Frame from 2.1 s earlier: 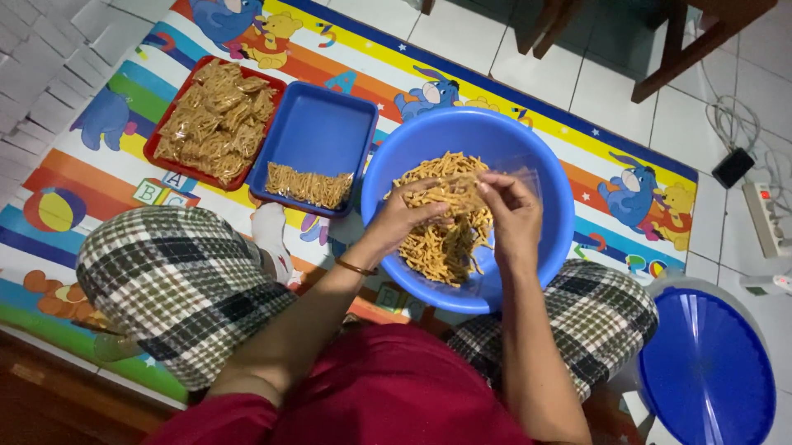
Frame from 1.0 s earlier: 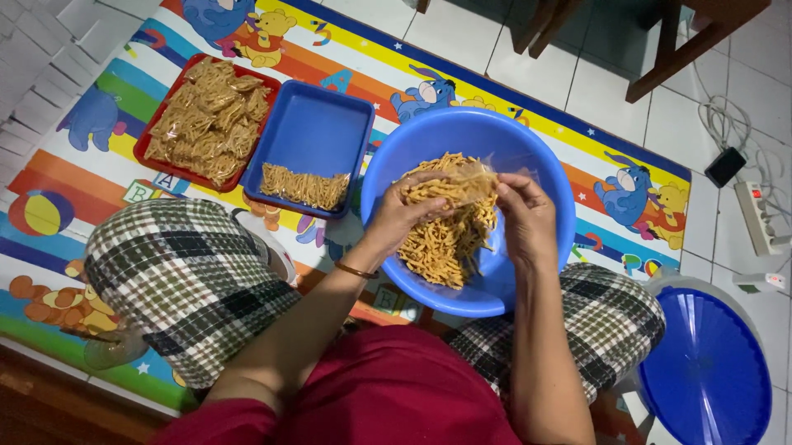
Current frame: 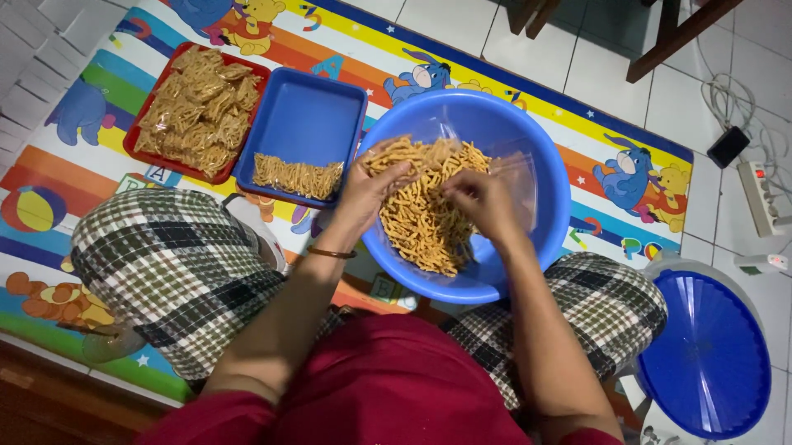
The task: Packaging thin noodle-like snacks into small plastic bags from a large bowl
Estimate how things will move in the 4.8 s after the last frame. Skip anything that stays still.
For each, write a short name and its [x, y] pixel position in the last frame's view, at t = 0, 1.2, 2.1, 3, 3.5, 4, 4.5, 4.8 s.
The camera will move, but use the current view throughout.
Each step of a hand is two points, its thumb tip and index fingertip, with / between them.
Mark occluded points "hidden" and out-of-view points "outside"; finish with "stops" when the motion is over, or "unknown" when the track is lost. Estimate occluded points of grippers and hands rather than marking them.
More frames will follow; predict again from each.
small clear plastic bag of noodle snacks: [402, 157] [437, 183] [430, 179] [428, 181] [408, 165] [427, 171] [435, 174] [438, 183]
left hand: [408, 167]/[401, 137] [443, 208]/[437, 165] [430, 197]/[428, 165] [434, 196]/[432, 165] [400, 169]/[404, 147] [428, 195]/[422, 154] [435, 198]/[428, 160] [439, 205]/[435, 166]
right hand: [445, 199]/[443, 189] [476, 173]/[481, 156] [464, 172]/[476, 146] [463, 173]/[470, 150] [460, 208]/[452, 207] [493, 171]/[497, 161] [473, 166]/[481, 159] [470, 167]/[478, 159]

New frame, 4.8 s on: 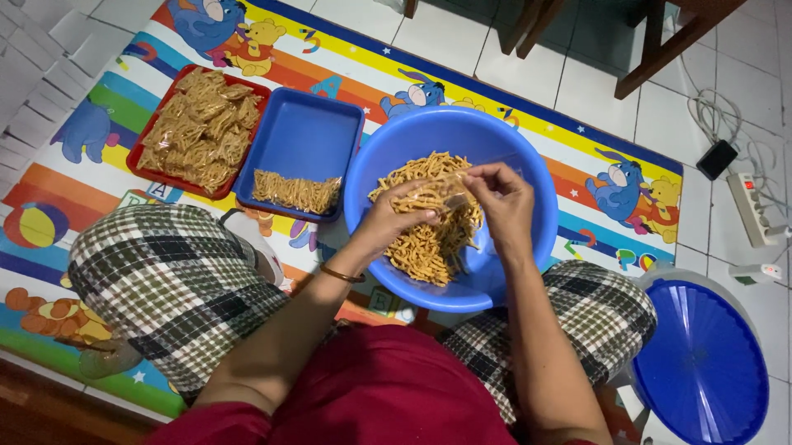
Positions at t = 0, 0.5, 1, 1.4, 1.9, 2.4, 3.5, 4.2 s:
small clear plastic bag of noodle snacks: [428, 195] [419, 187] [412, 188] [417, 198] [423, 183] [418, 187] [394, 172] [424, 193]
left hand: [430, 216]/[426, 179] [421, 197]/[414, 171] [419, 204]/[416, 177] [389, 163]/[430, 162] [409, 193]/[404, 160] [416, 194]/[418, 165] [385, 166]/[392, 148] [427, 212]/[428, 175]
right hand: [458, 179]/[465, 172] [463, 177]/[451, 173] [453, 185]/[438, 177] [445, 189]/[445, 182] [441, 197]/[450, 174] [439, 198]/[440, 182] [457, 210]/[453, 205] [455, 183]/[463, 179]

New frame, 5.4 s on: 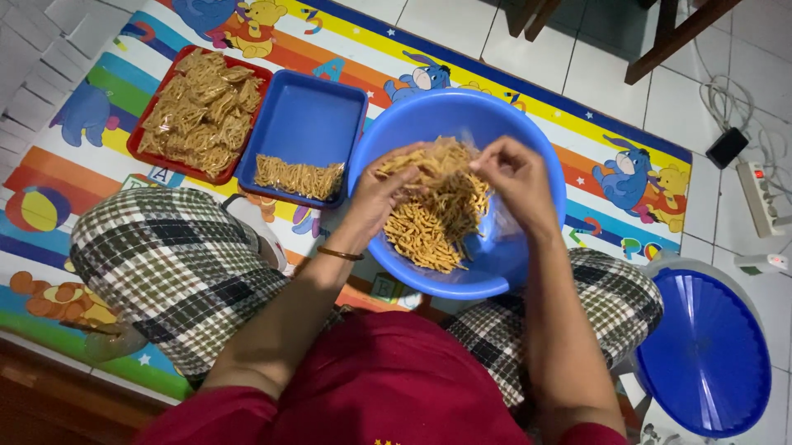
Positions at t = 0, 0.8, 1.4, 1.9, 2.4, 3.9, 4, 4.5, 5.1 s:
small clear plastic bag of noodle snacks: [418, 163] [387, 148] [413, 162] [438, 174] [442, 177] [423, 182] [422, 183] [421, 182] [416, 177]
left hand: [416, 170]/[417, 145] [382, 144]/[385, 121] [370, 139]/[410, 135] [427, 179]/[431, 156] [424, 173]/[432, 156] [428, 187]/[429, 163] [429, 187]/[429, 165] [426, 186]/[426, 164] [422, 180]/[423, 157]
right hand: [467, 169]/[477, 164] [398, 223]/[398, 221] [470, 174]/[474, 161] [481, 169]/[488, 160] [490, 171]/[491, 158] [456, 168]/[484, 139] [446, 170]/[474, 141] [458, 165]/[465, 164] [469, 159]/[470, 146]

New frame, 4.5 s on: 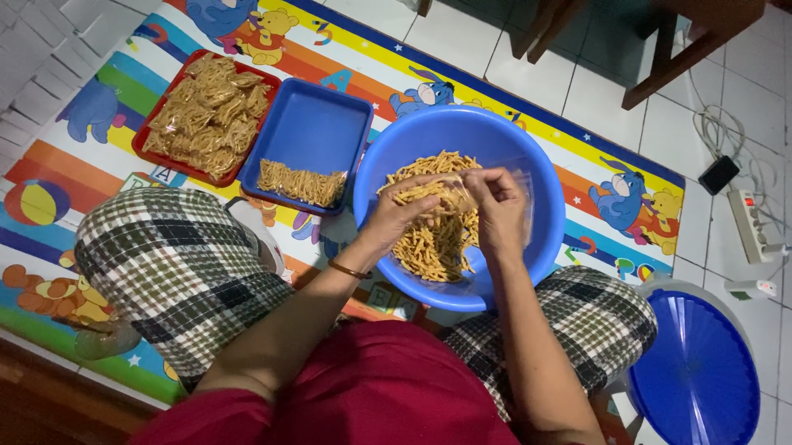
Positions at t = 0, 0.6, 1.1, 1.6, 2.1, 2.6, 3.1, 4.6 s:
small clear plastic bag of noodle snacks: [429, 194] [425, 189] [422, 190] [432, 197] [436, 180] [437, 189] [429, 193] [414, 176]
left hand: [434, 198]/[434, 176] [431, 192]/[432, 170] [436, 197]/[437, 172] [412, 179]/[432, 185] [418, 186]/[421, 173] [429, 197]/[431, 172] [439, 205]/[440, 178] [418, 188]/[414, 165]
right hand: [467, 179]/[474, 179] [479, 175]/[480, 162] [447, 190]/[458, 157] [455, 198]/[470, 153] [486, 180]/[494, 157] [479, 183]/[477, 172] [457, 194]/[457, 184] [475, 245]/[471, 239]

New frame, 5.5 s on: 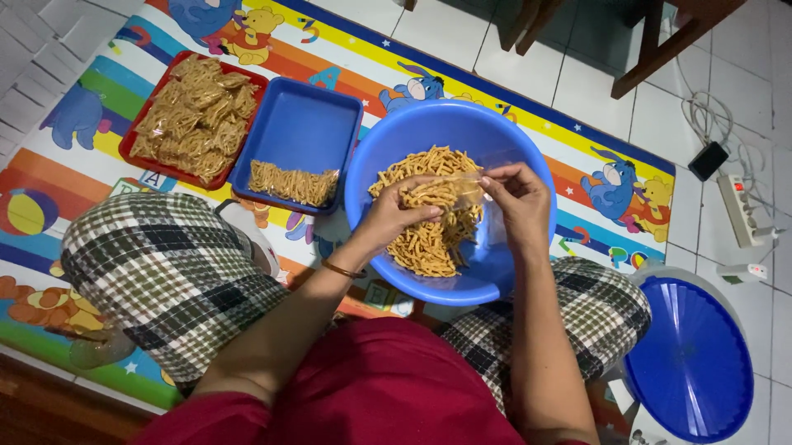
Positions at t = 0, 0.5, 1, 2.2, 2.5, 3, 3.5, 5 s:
small clear plastic bag of noodle snacks: [439, 193] [441, 193] [440, 194] [435, 223] [431, 197] [410, 188] [430, 200] [391, 177]
left hand: [435, 211]/[436, 176] [439, 213]/[439, 174] [436, 211]/[435, 175] [440, 241]/[450, 216] [427, 225]/[429, 202] [388, 171]/[415, 176] [427, 230]/[431, 198] [401, 182]/[393, 160]
right hand: [477, 181]/[488, 173] [479, 177]/[494, 176] [482, 181]/[495, 177] [446, 220]/[433, 177] [465, 189]/[473, 160] [453, 254]/[460, 245] [498, 200]/[498, 196] [436, 241]/[436, 230]

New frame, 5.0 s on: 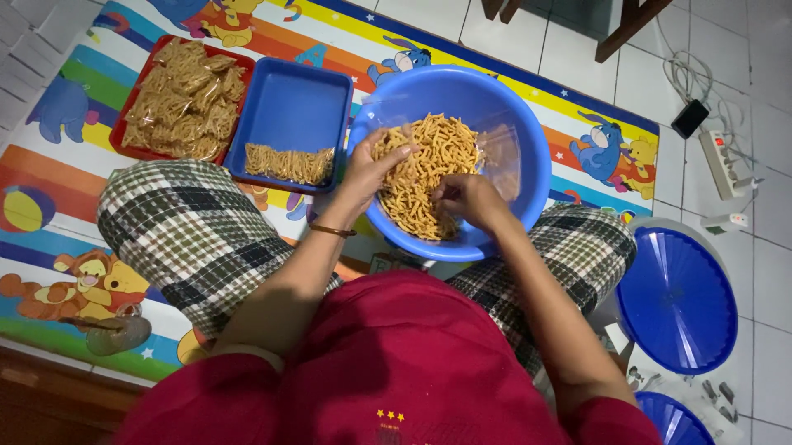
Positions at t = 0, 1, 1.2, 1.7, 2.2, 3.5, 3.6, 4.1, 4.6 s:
small clear plastic bag of noodle snacks: [396, 148] [397, 150] [400, 149] [406, 153] [427, 173] [416, 171] [414, 177] [403, 147] [417, 161]
left hand: [406, 152]/[396, 132] [414, 154]/[405, 133] [417, 160]/[404, 136] [423, 176]/[409, 139] [431, 197]/[422, 158] [429, 199]/[431, 171] [427, 193]/[431, 171] [413, 142]/[420, 128] [435, 191]/[429, 162]
right hand: [441, 211]/[440, 201] [417, 190]/[419, 189] [418, 181]/[419, 193] [428, 194]/[428, 184] [443, 150]/[446, 140] [410, 166]/[412, 163] [403, 172]/[404, 167] [444, 194]/[443, 190] [463, 170]/[462, 164]

